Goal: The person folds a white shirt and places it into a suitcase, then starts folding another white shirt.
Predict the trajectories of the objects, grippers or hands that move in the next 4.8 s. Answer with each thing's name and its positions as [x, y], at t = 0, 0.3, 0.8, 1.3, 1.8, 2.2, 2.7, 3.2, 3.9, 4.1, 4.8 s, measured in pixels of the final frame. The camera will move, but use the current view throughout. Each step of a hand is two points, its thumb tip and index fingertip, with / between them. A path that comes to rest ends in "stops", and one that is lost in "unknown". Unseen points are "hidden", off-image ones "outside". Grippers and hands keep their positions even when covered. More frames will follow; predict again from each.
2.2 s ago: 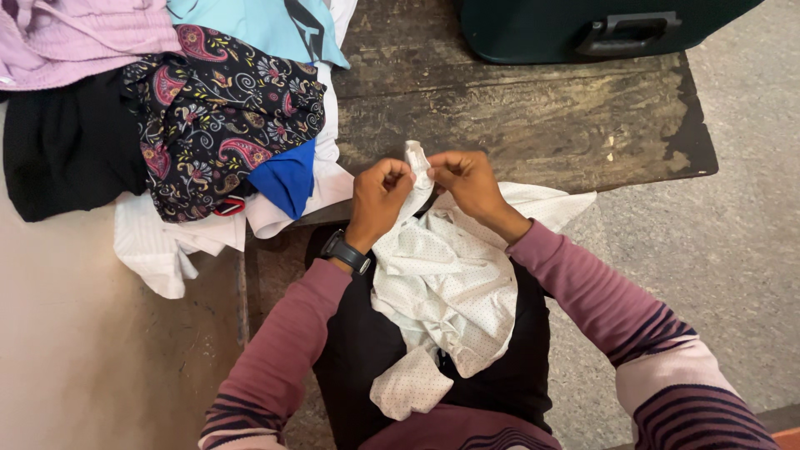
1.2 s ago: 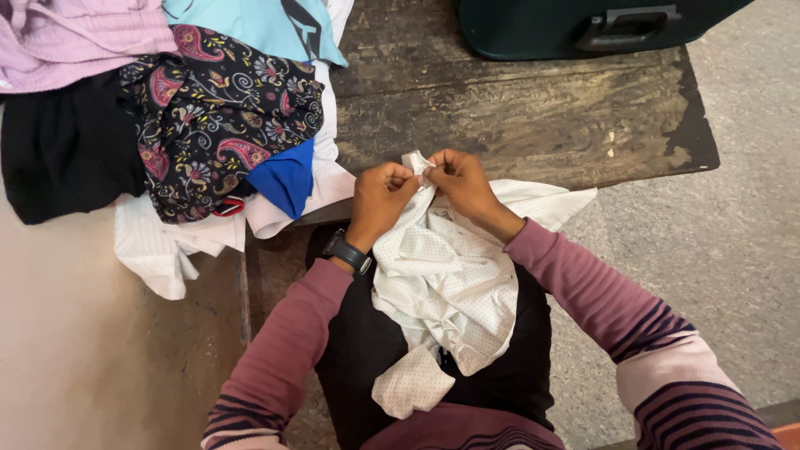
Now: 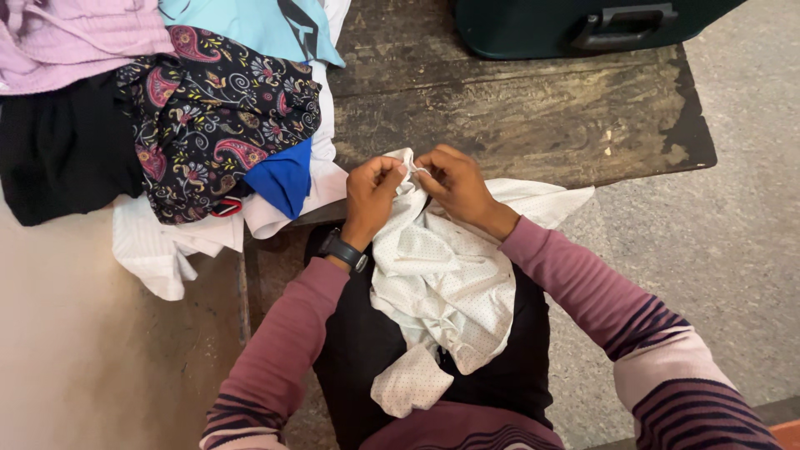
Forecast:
white dotted shirt: [445, 273] [445, 272] [445, 270] [446, 267] [459, 268] [467, 247] [474, 219] [434, 199] [448, 204] [446, 205] [440, 209]
left hand: [402, 167]/[403, 168] [402, 166]/[408, 171] [394, 160]/[396, 166] [414, 172]/[404, 155] [435, 236]/[431, 221] [440, 221]/[433, 196] [426, 193]/[439, 193] [335, 140]/[325, 141] [395, 173]/[394, 159] [393, 175]/[389, 154] [373, 161]/[382, 150]
right hand: [417, 176]/[417, 168] [417, 174]/[416, 163] [432, 155]/[432, 154] [429, 143]/[454, 109] [456, 201]/[439, 162] [467, 151]/[467, 143] [597, 104]/[643, 89] [452, 158]/[448, 139] [464, 152]/[463, 128] [465, 143]/[467, 137] [430, 174]/[434, 156]

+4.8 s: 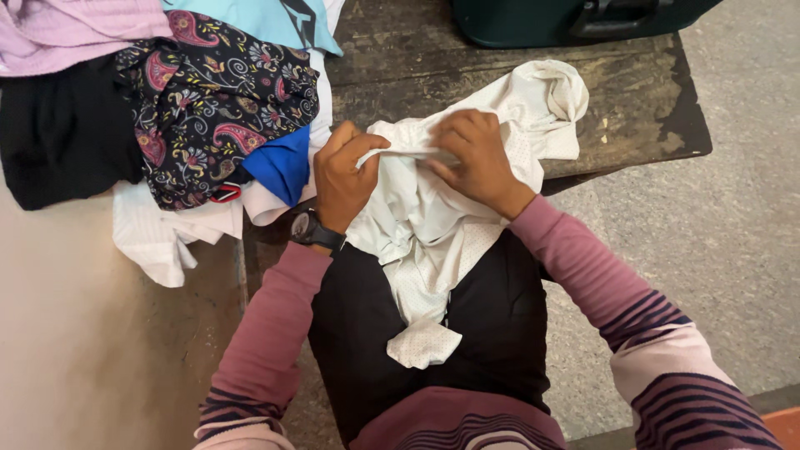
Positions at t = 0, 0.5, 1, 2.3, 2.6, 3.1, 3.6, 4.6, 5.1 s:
white dotted shirt: [440, 200] [452, 189] [458, 183] [451, 57] [509, 88] [477, 132] [499, 117] [494, 204] [452, 241]
left hand: [373, 152]/[382, 141] [388, 161]/[372, 167] [417, 168]/[414, 154] outside [292, 68]/[300, 55] [299, 116]/[299, 106] [339, 141]/[259, 103] [427, 322]/[429, 297] [380, 331]/[410, 291]
right hand: [430, 166]/[434, 147] [512, 95]/[517, 96] [422, 207]/[402, 178] [538, 90]/[553, 54] [580, 67]/[599, 29] [543, 109]/[555, 85] [579, 97]/[580, 84] [568, 88]/[522, 92] [517, 1]/outside

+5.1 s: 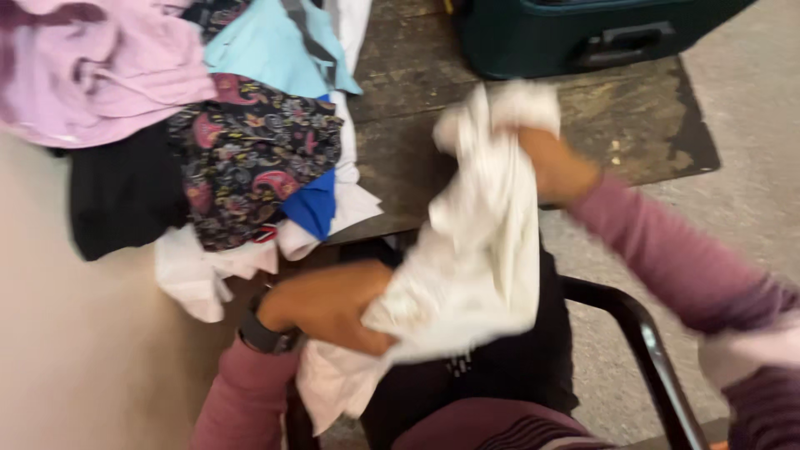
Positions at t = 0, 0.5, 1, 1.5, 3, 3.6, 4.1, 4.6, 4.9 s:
white dotted shirt: [462, 256] [167, 74] [164, 104] stops
plain white shirt: hidden outside outside outside hidden [441, 156] [448, 160] [435, 166] [435, 167]
left hand: [392, 346]/[418, 308] [133, 78]/outside [304, 95]/[269, 61] [458, 143]/[437, 115] [436, 137]/[423, 119] [358, 171]/[373, 163] [381, 171]/[383, 168] [384, 171]/[380, 167] [393, 182]/[380, 147]
right hand: [508, 38]/[489, 28] [332, 82]/[338, 40] [436, 173]/[440, 136] [540, 64]/[560, 38] unknown

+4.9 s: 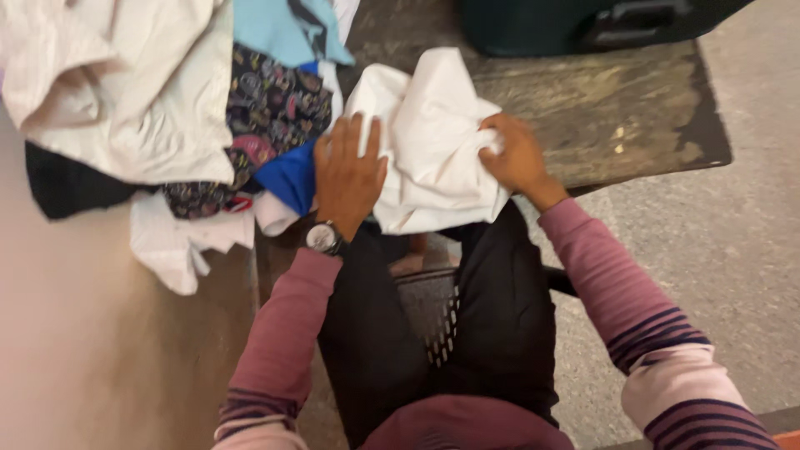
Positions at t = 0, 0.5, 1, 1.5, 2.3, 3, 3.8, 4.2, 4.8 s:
plain white shirt: [428, 144] [424, 141] [425, 138] [440, 150] [442, 149] [493, 161] [479, 162] [485, 170] [523, 162]
left hand: [383, 158]/[370, 120] [379, 172]/[390, 138] [381, 174]/[383, 144] [386, 180]/[392, 161] [380, 184]/[394, 148] [389, 183]/[377, 155] [343, 152]/[332, 141] [373, 179]/[377, 136] [377, 184]/[380, 153]
right hand: [485, 147]/[484, 126] [484, 143]/[484, 123] [489, 147]/[485, 126] [506, 119]/[522, 86] [481, 133]/[490, 107] [607, 98]/[651, 73] [525, 121]/[558, 92] [551, 124]/[560, 105] [719, 79]/[721, 78]

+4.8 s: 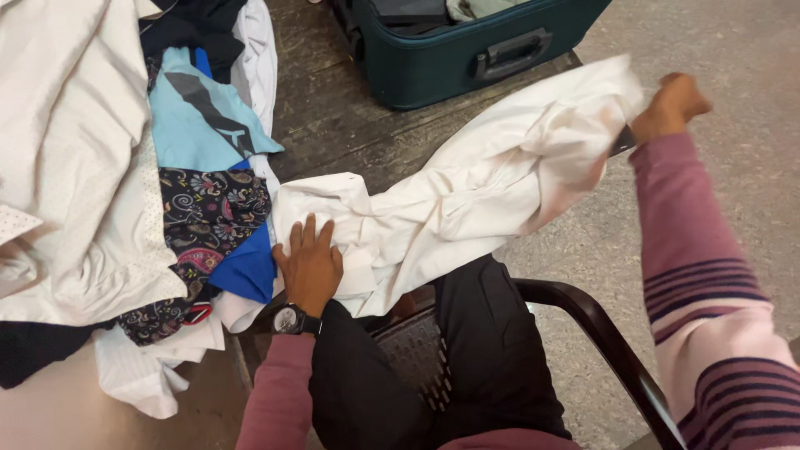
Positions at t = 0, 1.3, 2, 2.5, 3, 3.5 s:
plain white shirt: [460, 194] [441, 186] stops
left hand: [335, 250]/[330, 221] [283, 223]/[247, 207] [360, 250]/[343, 224] stops
right hand: [599, 82]/[602, 79] [468, 147]/[485, 104] [461, 162]/[485, 124] [501, 115]/[536, 83] [524, 116]/[555, 96] [557, 85]/[552, 89]

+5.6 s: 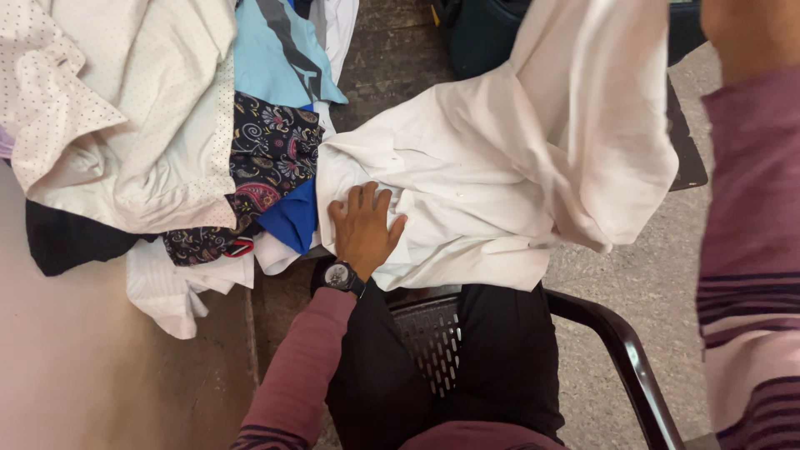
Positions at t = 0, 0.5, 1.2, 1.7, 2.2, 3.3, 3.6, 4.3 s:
plain white shirt: [500, 175] [478, 182] [515, 178] [502, 171] [490, 159] [492, 159] [496, 140] [496, 152]
left hand: [403, 217]/[387, 192] [436, 201]/[422, 172] [406, 154]/[387, 119] [402, 147]/[371, 108] [401, 141]/[354, 102] [409, 114]/[406, 97] [448, 238]/[460, 212] [391, 257]/[399, 251]

